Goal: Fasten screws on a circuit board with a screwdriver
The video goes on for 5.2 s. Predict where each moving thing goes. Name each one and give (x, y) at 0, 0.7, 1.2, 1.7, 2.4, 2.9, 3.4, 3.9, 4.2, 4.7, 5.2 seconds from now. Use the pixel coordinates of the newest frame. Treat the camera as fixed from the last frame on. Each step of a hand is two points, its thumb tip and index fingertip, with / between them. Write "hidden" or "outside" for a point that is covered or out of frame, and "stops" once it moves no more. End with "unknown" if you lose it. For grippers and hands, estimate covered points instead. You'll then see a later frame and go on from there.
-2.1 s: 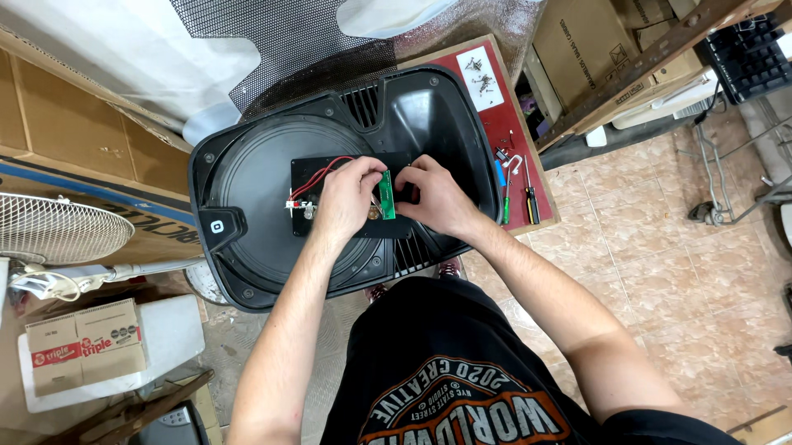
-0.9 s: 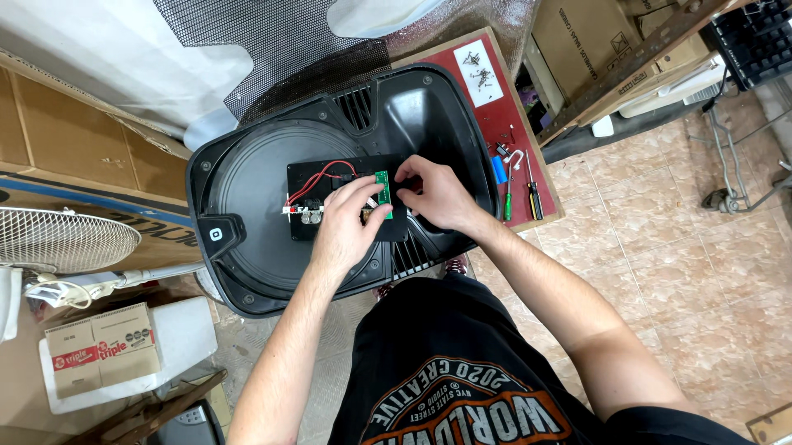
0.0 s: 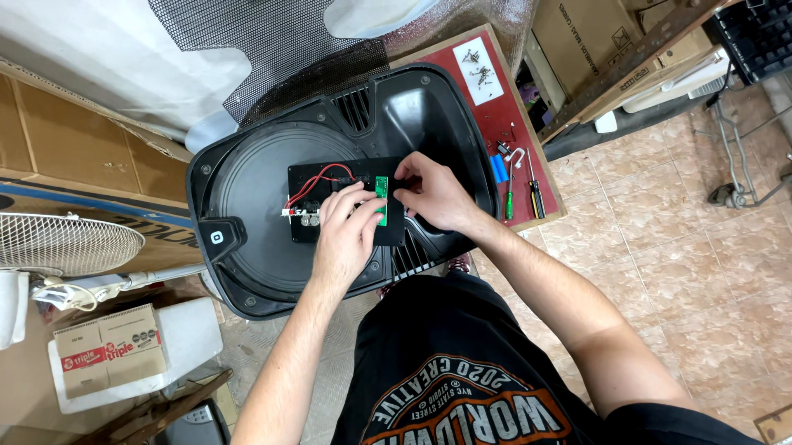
black amplifier control panel: (345, 201) (321, 210) (263, 196) (265, 211) stops
small green circuit board: (381, 200) (340, 211) hidden hidden hidden hidden hidden hidden hidden hidden hidden
left hand: (381, 214)/(385, 202) (374, 250)/(335, 211) (259, 234)/(247, 196) (232, 206)/(227, 183) (244, 187)/(240, 174) (242, 184)/(238, 179) (243, 184)/(237, 177) (243, 186)/(232, 179) (244, 182)/(226, 185) (245, 183)/(227, 183) (245, 186)/(227, 178)
right hand: (400, 194)/(397, 179) (363, 201)/(360, 178) (295, 181)/(275, 156) (259, 169)/(249, 167) (253, 161)/(253, 161) (250, 154)/(262, 167) (246, 153)/(259, 167) (246, 158)/(250, 166) (244, 160)/(244, 166) (241, 161)/(251, 171) (241, 160)/(245, 167)

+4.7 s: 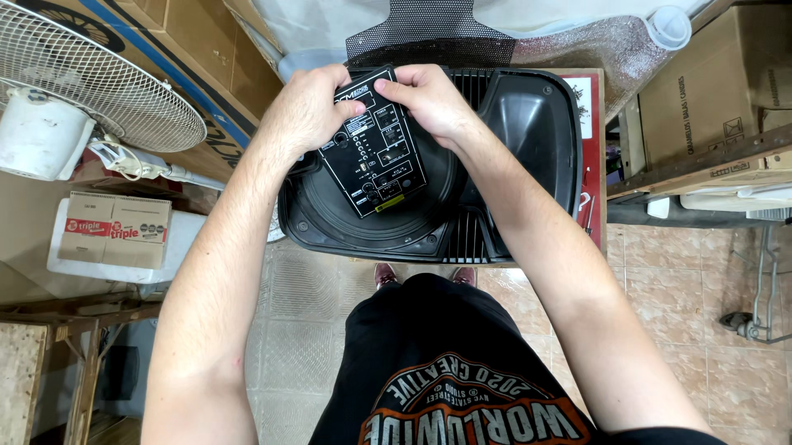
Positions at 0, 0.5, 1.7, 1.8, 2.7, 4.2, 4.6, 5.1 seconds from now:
black amplifier control panel: (371, 145) (370, 144) (376, 146) (379, 146) (334, 162) (385, 150) (380, 154) (380, 159)
small screw: hidden hidden hidden hidden hidden (569, 77) (399, 117) (388, 118)
left hand: (362, 108)/(346, 101) (361, 111)/(347, 98) (367, 108)/(363, 95) (363, 110)/(364, 88) (312, 127)/(305, 116) (372, 123)/(369, 104) (372, 123)/(370, 102) (376, 126)/(372, 112)
right hand: (375, 85)/(378, 98) (373, 85)/(372, 93) (386, 89)/(387, 96) (404, 103)/(401, 90) (594, 154)/(591, 155) (576, 77)/(574, 71) (406, 120)/(403, 115) (395, 117)/(395, 115)

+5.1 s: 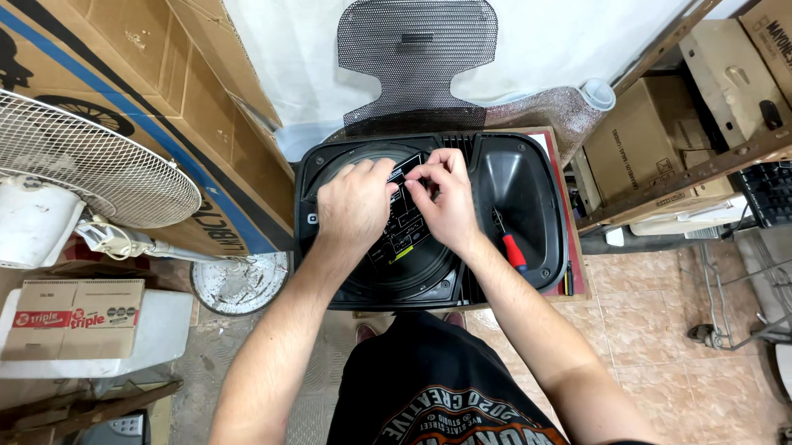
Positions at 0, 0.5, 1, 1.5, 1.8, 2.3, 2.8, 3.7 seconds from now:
black amplifier control panel: (398, 216) (400, 219) (401, 219) (400, 222) (402, 225) (415, 217) stops
red and blue screwdriver: (510, 245) (510, 245) (510, 245) (510, 245) (510, 245) (512, 236) (511, 236) (472, 234)
left hand: (392, 188)/(388, 177) (397, 189)/(391, 181) (398, 192)/(391, 182) (399, 193)/(392, 184) (402, 194)/(392, 186) stops
right hand: (411, 179)/(412, 178) (410, 180)/(416, 179) (410, 181)/(415, 179) (409, 182)/(418, 180) (410, 185)/(421, 186) (513, 242)/(521, 229) (512, 246)/(516, 222) (468, 242)/(467, 231)

